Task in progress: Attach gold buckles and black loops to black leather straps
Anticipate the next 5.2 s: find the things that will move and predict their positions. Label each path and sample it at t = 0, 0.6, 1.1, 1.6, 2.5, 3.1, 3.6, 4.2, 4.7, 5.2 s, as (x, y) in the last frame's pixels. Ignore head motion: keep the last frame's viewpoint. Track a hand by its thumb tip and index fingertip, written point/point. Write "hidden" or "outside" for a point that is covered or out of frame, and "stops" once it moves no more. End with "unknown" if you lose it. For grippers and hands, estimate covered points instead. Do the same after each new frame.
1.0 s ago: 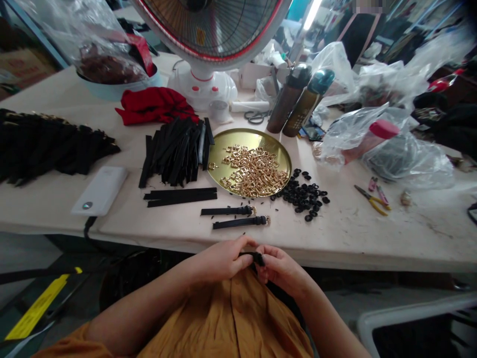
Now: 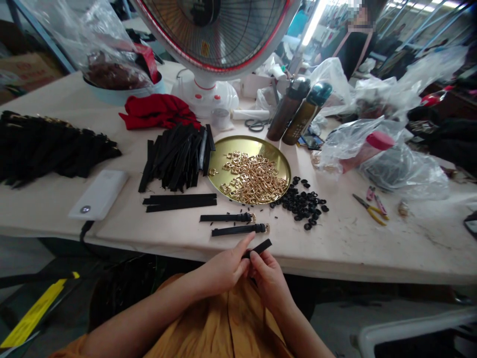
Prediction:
black leather strap: (258, 250) (239, 227) (232, 245) (238, 248) (245, 231) (250, 248) (249, 252) (252, 249) stops
gold buckle: hidden (262, 198) (251, 228) (259, 235) (261, 234) (255, 244) (254, 248) (248, 250) (249, 254) (251, 256)
left hand: (249, 263)/(254, 233) (238, 233)/(238, 243) (250, 232)/(247, 237) (257, 238)/(253, 241) (254, 237)/(252, 237) (251, 254)/(254, 256) (246, 256)/(245, 266) (248, 254)/(246, 265) (249, 256)/(248, 265) (251, 249)/(246, 266)
right hand: (252, 255)/(248, 253) (263, 202)/(262, 206) (251, 236)/(250, 236) (254, 241)/(257, 243) (265, 235)/(262, 235) (254, 250)/(253, 244) (258, 250)/(259, 246) (256, 251)/(251, 248) (255, 251)/(251, 251) (259, 250)/(255, 251)

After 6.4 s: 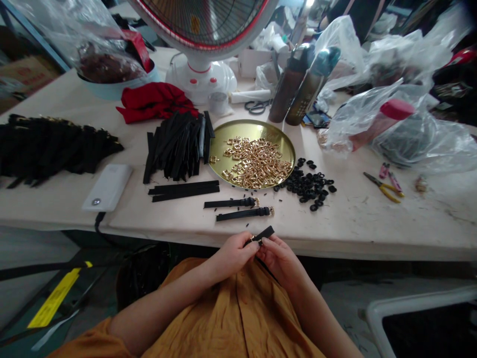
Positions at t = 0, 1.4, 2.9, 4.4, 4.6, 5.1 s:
black leather strap: (259, 237) (262, 230) (260, 225) (255, 222) (255, 225) (259, 223)
gold buckle: (253, 239) (256, 233) hidden hidden hidden (253, 224)
small black loop: hidden hidden (309, 190) (266, 217) (262, 225) hidden
left hand: (258, 244)/(255, 254) (261, 238)/(253, 247) (264, 226)/(262, 231) (257, 223)/(259, 228) (260, 227)/(259, 233) (253, 230)/(259, 220)
right hand: (263, 239)/(259, 234) (262, 231)/(260, 234) (310, 191)/(309, 187) (271, 217)/(270, 218) (266, 223)/(266, 219) (262, 226)/(259, 224)

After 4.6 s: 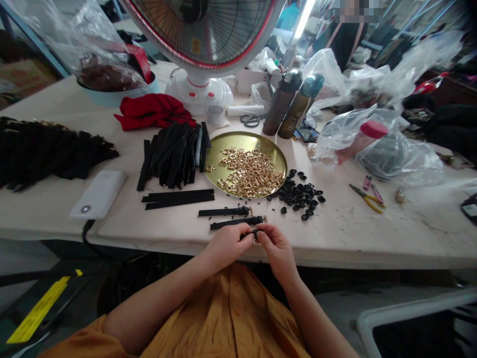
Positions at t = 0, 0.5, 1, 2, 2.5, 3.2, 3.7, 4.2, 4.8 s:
black leather strap: (249, 235) (252, 232) (253, 248) (242, 257) (235, 264) (240, 265) (244, 290) (244, 299) (241, 292)
gold buckle: hidden (247, 233) (256, 243) (256, 247) (260, 249) (258, 265) (259, 287) stops
left hand: (253, 236)/(253, 243) (246, 239)/(253, 229) (252, 247)/(250, 240) (244, 259)/(242, 261) (248, 267)/(248, 264) (241, 272)/(245, 266) (244, 303)/(248, 288) (243, 308)/(249, 293) (235, 294)/(234, 299)
right hand: (260, 233)/(259, 228) (256, 235)/(253, 233) (257, 243)/(250, 247) (250, 246)/(254, 257) (250, 249)/(260, 258) (247, 262)/(248, 264) (247, 288)/(250, 290) (246, 295)/(250, 297) (247, 287)/(249, 291)

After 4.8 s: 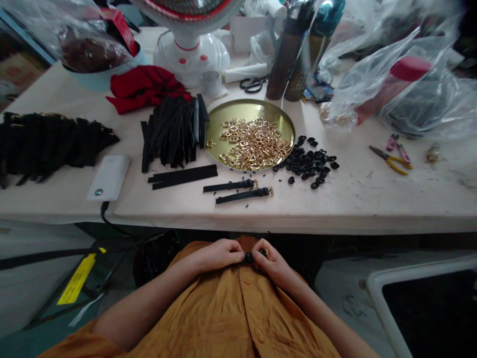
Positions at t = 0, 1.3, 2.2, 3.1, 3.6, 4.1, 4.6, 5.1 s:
black leather strap: (248, 257) (246, 261) (247, 251) (250, 254) (250, 257) (251, 260) (252, 257) (235, 186)
gold buckle: (265, 253) (266, 256) (266, 252) (264, 255) (264, 258) (259, 231) (254, 206) (250, 183)
left hand: (242, 258)/(242, 262) (250, 267)/(247, 271) (249, 260)/(244, 265) (250, 260)/(243, 265) (249, 260)/(247, 265) (250, 263)/(243, 266) (255, 261)/(251, 263) (253, 197)/(246, 191)
right hand: (253, 252)/(256, 255) (255, 252)/(253, 250) (256, 253)/(257, 255) (255, 255)/(254, 257) (256, 258)/(255, 261) (259, 255)/(257, 260) (258, 254)/(257, 260) (257, 192)/(255, 189)

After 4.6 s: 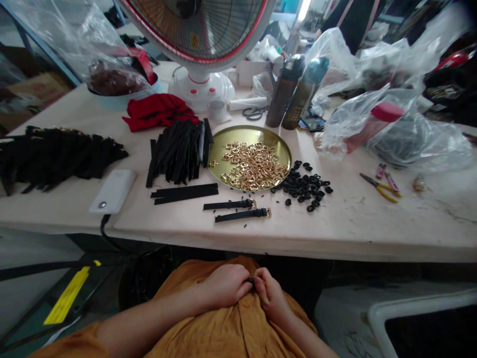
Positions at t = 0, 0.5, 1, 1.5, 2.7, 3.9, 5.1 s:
black leather strap: (250, 281) (237, 209) (234, 213) (234, 213) hidden hidden hidden
gold buckle: (254, 227) (250, 204) (251, 192) (251, 192) hidden hidden hidden
black leather strap: hidden hidden (173, 196) (210, 218) (278, 216) (254, 221) (230, 234)
left hand: (252, 286)/(248, 288) (252, 218)/(245, 211) (203, 194)/(200, 194) (221, 200)/(216, 202) (102, 161)/(96, 157) (241, 208)/(240, 204) (244, 219)/(252, 213)
right hand: (256, 278)/(255, 285) (256, 213)/(255, 209) (263, 218)/(259, 213) (237, 228)/(234, 224) (270, 215)/(269, 218) (278, 240)/(273, 233) (271, 198)/(271, 199)

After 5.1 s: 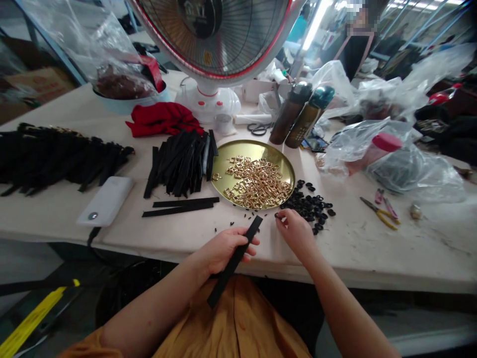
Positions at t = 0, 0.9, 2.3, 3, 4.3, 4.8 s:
black leather strap: (235, 261) (261, 241) (245, 230) (251, 237) (256, 249) (253, 249)
small black loop: (278, 216) (258, 241) hidden hidden hidden hidden
gold buckle: hidden hidden (253, 233) (255, 245) (250, 249) (251, 252)
left hand: (250, 244)/(258, 238) (256, 246)/(255, 250) (252, 236)/(249, 237) (253, 248)/(256, 245) (257, 254)/(252, 264) (254, 254)/(251, 264)
right hand: (276, 220)/(276, 220) (263, 242)/(265, 230) (255, 232)/(257, 235) (259, 246)/(255, 241) (254, 255)/(254, 252) (258, 252)/(256, 255)

